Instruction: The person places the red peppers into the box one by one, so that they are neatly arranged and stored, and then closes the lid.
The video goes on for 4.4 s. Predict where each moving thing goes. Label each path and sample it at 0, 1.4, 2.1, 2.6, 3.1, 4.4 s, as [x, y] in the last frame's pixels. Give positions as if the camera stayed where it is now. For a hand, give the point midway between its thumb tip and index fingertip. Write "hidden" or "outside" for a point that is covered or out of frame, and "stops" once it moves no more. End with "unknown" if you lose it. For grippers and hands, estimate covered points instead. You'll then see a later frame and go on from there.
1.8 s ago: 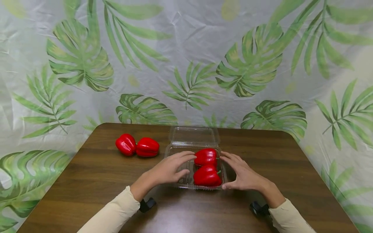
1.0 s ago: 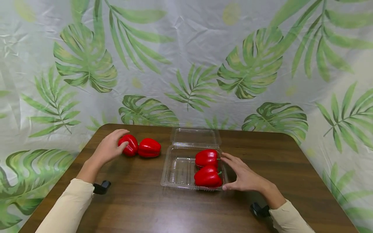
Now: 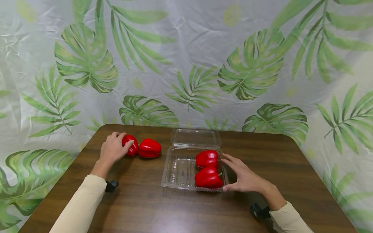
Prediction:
red bell pepper: [130, 146] [130, 147] [127, 147] [126, 147] [126, 145] [157, 137]
left hand: [132, 138] [134, 141] [131, 144] [130, 144] [129, 141] [160, 136]

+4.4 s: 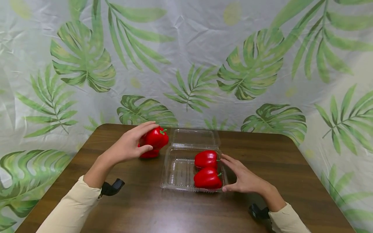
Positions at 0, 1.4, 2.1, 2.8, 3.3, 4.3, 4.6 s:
red bell pepper: [156, 138] [177, 154] [181, 159] stops
left hand: [159, 137] [180, 153] [186, 157] [186, 158] [186, 158] [187, 159] [189, 161]

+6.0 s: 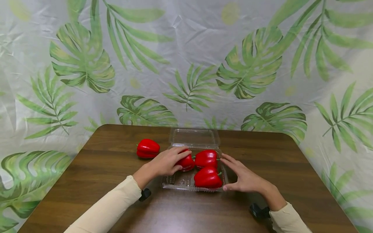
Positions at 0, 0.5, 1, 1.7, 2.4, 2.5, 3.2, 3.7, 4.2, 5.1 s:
left hand: [189, 159] [181, 151] [145, 141] [148, 142] [149, 146] [151, 146] [153, 152] stops

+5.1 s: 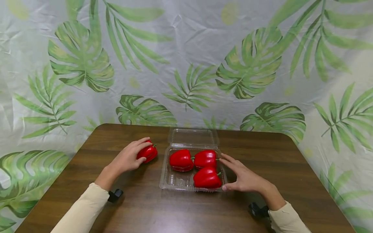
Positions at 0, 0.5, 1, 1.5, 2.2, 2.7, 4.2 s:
red bell pepper: [147, 152] [148, 151] [152, 152] [165, 157] [177, 166] [181, 171] [180, 176]
left hand: [152, 151] [153, 152] [158, 153] [170, 160] [182, 167] [186, 172] [186, 177]

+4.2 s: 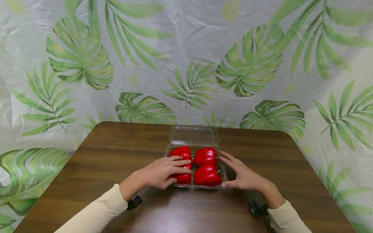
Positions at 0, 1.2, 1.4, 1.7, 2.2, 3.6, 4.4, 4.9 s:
left hand: [186, 174] [178, 161] [172, 155] [165, 149] [164, 145] [172, 134] stops

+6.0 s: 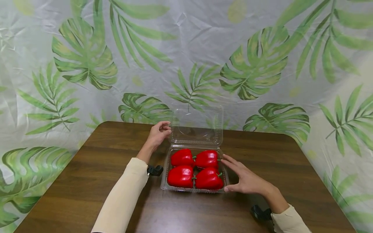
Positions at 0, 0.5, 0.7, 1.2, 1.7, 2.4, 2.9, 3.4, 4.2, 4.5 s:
left hand: [174, 128] [174, 126] [174, 126] [174, 126] [174, 126] [174, 125] [174, 125] [172, 120] stops

